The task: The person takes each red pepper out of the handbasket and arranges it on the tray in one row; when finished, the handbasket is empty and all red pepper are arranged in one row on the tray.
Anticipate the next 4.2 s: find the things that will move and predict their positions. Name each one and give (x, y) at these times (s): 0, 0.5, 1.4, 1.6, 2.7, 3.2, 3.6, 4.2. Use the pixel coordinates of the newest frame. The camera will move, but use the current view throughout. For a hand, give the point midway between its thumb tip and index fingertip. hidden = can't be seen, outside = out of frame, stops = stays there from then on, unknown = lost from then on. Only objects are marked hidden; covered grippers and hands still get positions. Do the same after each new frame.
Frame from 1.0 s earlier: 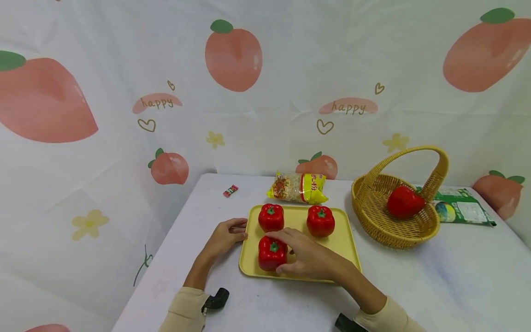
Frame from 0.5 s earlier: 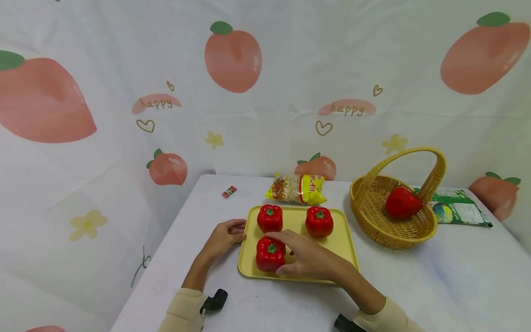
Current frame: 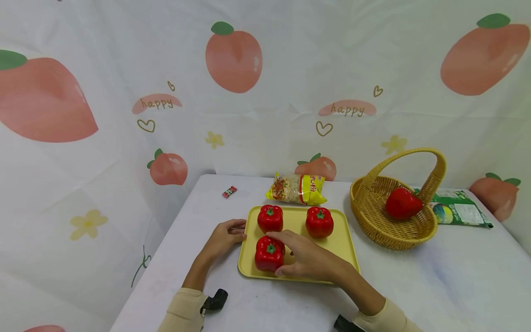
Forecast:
right hand: (267, 256) (274, 250) (324, 215) (340, 209) (399, 190) (397, 184) (394, 188) (399, 198)

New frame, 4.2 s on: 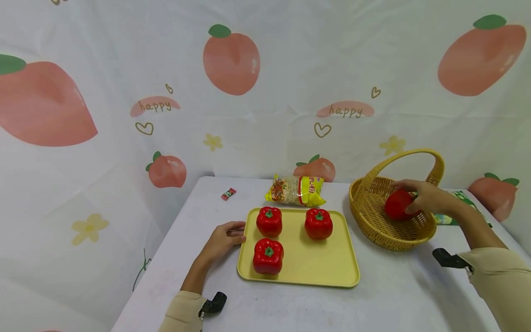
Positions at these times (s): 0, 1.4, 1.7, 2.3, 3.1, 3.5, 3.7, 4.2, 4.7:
red bell pepper: (402, 205) (399, 204) (403, 209) (394, 222) (349, 244) (336, 251) (332, 254) (329, 258) (328, 260)
right hand: (398, 199) (401, 197) (410, 202) (393, 217) (344, 242) (329, 250) (325, 254) (322, 258) (322, 260)

